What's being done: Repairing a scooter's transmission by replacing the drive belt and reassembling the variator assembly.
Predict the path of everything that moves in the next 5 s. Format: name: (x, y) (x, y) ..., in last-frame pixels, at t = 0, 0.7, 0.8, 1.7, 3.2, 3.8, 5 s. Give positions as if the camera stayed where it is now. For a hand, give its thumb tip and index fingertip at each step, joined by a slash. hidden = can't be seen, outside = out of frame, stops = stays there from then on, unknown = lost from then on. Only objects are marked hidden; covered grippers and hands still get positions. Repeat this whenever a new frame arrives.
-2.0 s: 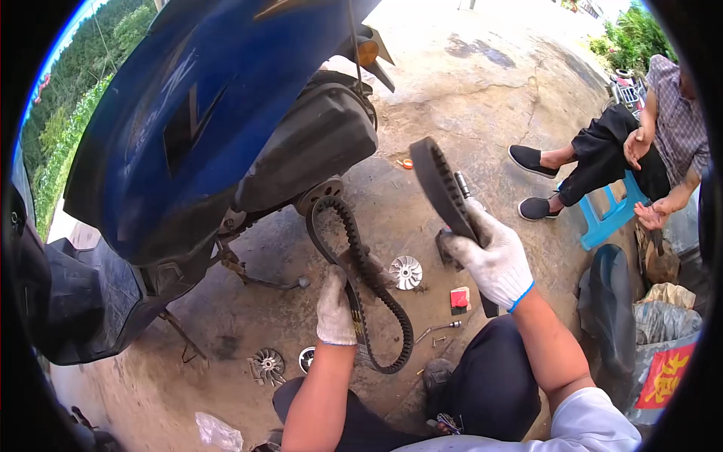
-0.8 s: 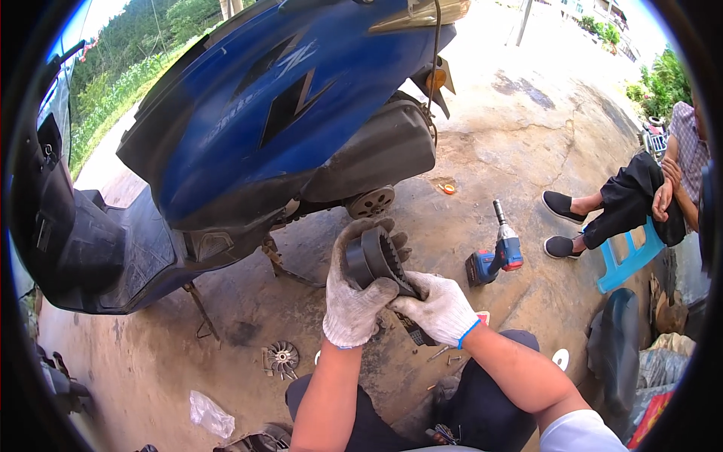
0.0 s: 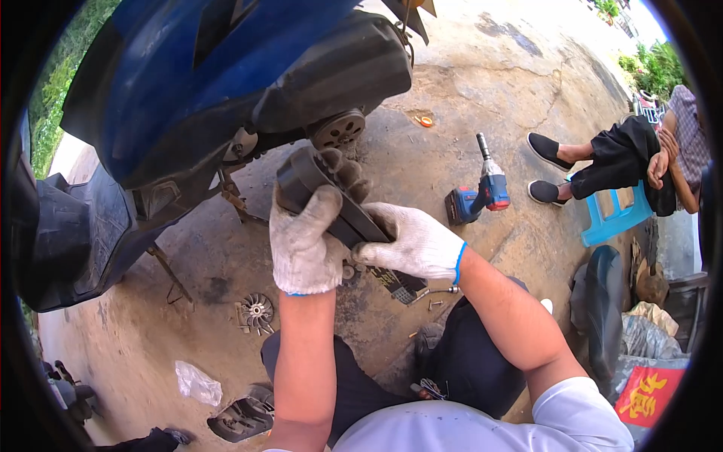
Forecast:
black toothed drive belt with yellow and white print: (339, 224) (339, 257) (337, 258) (340, 247) (338, 259) (336, 262) (332, 263)
worn black toothed drive belt: (352, 210) (345, 245) (343, 245) (344, 234) (345, 245) (345, 249) (342, 252)
left hand: (333, 190)/(314, 155) (258, 176)/(267, 172) (259, 178)/(268, 177) (281, 182)/(262, 165) (270, 170)/(268, 166) (273, 171)/(274, 173) (270, 171)/(276, 176)
right hand: (360, 254)/(356, 223) (362, 280)/(361, 266) (365, 282)/(364, 268) (371, 282)/(374, 262) (357, 287)/(349, 267) (355, 279)/(354, 271) (347, 284)/(358, 275)

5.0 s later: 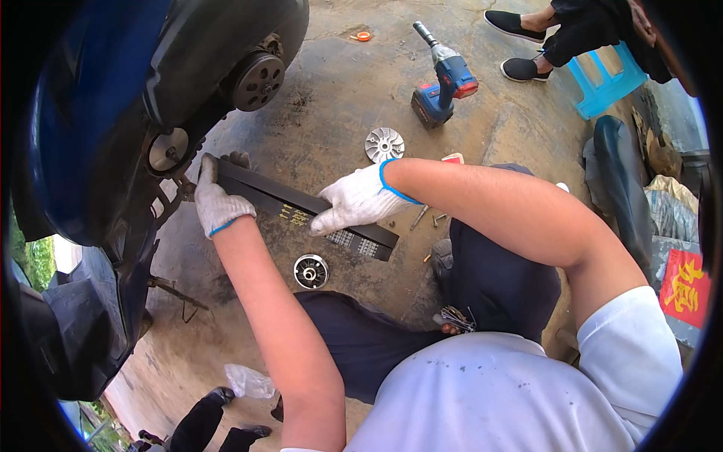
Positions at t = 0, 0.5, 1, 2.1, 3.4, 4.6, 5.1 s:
black toothed drive belt with yellow and white print: (297, 216) (290, 214) (293, 213) (295, 210) (300, 200) (305, 214) (325, 178)
worn black toothed drive belt: (303, 200) (297, 199) (300, 199) (304, 188) (311, 180) (529, 166) (525, 157)
left hand: (204, 154)/(213, 155) (200, 160)/(210, 161) (204, 161)/(215, 163) (218, 141)/(217, 141) (205, 140)/(221, 135) (185, 180)/(221, 117) (234, 148)/(249, 127)
right hand: (310, 235)/(329, 217) (326, 252)/(332, 238) (327, 250)/(336, 221) (298, 217)/(310, 217) (311, 215)/(332, 203) (531, 134)/(544, 120) (325, 117)/(320, 114)

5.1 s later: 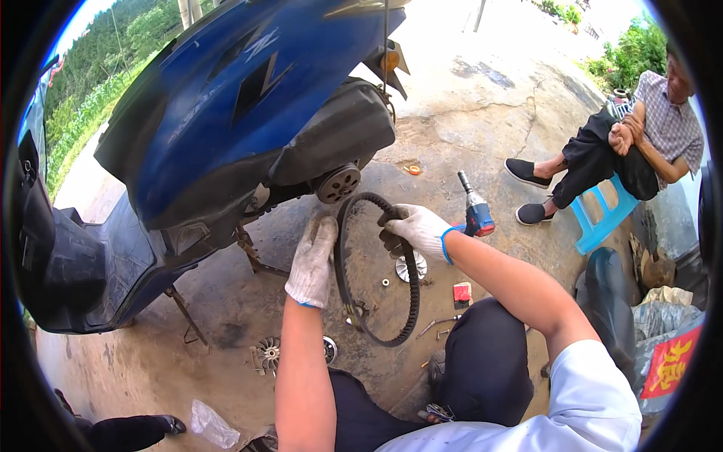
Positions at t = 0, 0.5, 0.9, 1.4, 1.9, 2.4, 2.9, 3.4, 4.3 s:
black toothed drive belt with yellow and white print: (377, 269) (344, 216) (316, 221) (296, 225) (299, 214) (289, 208) (284, 206) (276, 205) (299, 213)
left hand: (329, 223)/(334, 213) (321, 236)/(316, 237) (288, 203)/(275, 195) (260, 238)/(257, 235) (270, 222)/(264, 227) (263, 212)/(255, 218) (259, 212)/(252, 218) (260, 208)/(249, 214) (282, 229)/(267, 227)
right hand: (388, 226)/(383, 223) (374, 197)/(372, 194) (346, 174)/(347, 174) (327, 177)/(346, 153) (310, 178)/(312, 147) (333, 179)/(331, 154) (325, 162)/(326, 150) (282, 204)/(277, 221) (355, 152)/(352, 156)

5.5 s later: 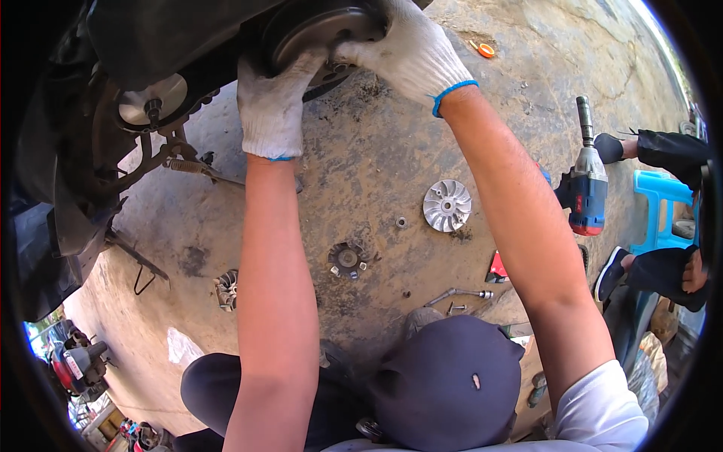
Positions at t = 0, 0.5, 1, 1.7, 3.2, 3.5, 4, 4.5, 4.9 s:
black toothed drive belt with yellow and white print: (209, 95) (209, 95) (203, 101) (271, 103) (195, 100) (190, 99) (193, 103) (185, 115) (188, 105)
left hand: (315, 48)/(279, 32) (313, 51)/(285, 33) (332, 59)/(284, 47) (237, 121)/(230, 120) (184, 124)/(171, 120) (188, 123)/(176, 118) (192, 121)/(179, 121) (195, 122)/(187, 117) (190, 121)/(190, 122)
right hand: (347, 42)/outside (347, 38)/outside (372, 37)/(377, 15) (380, 42)/(386, 9) (209, 78)/(208, 80) (207, 75)/(207, 83) (197, 81)/(202, 92) (167, 108)/(191, 114) (176, 116)/(197, 100)

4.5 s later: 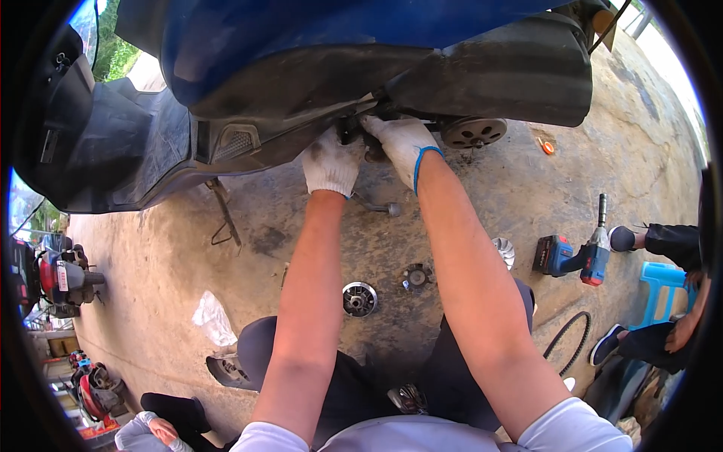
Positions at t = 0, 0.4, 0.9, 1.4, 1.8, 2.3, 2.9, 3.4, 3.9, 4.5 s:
black toothed drive belt with yellow and white print: (359, 124) (364, 119) (366, 119) (373, 134) (373, 133) (403, 108) (387, 123) (375, 136) hidden hidden
left hand: (359, 132)/(349, 125) (360, 130)/(352, 130) (363, 133)/(353, 127) (359, 138)/(366, 127) (362, 130)/(369, 130) (362, 115)/(375, 130) (330, 120)/(331, 118) (341, 120)/(358, 113) (369, 105)/(364, 111) (361, 112)/(350, 109)
right hand: (365, 114)/(367, 126) (365, 123)/(372, 118) (361, 128)/(362, 125) (377, 112)/(370, 117) (376, 118)/(374, 117) (378, 113)/(383, 123) (360, 115)/(359, 122) (377, 107)/(386, 132) (388, 96)/(367, 100) (379, 101)/(366, 108)

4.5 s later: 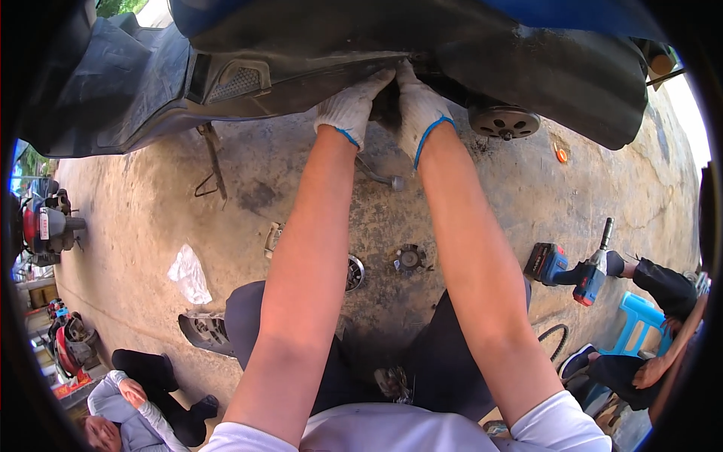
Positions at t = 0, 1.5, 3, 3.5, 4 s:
black toothed drive belt with yellow and white print: hidden (434, 83) (407, 78) (398, 63) (387, 61)
left hand: (386, 74)/(372, 69) (393, 79)/(376, 59) (364, 66)/(387, 72) (384, 73)/(362, 76) (360, 61)/(372, 75)
right hand: (408, 66)/(390, 71) (538, 99)/(523, 107) (423, 73)/(441, 50) (417, 67)/(426, 60) (399, 69)/(413, 65)

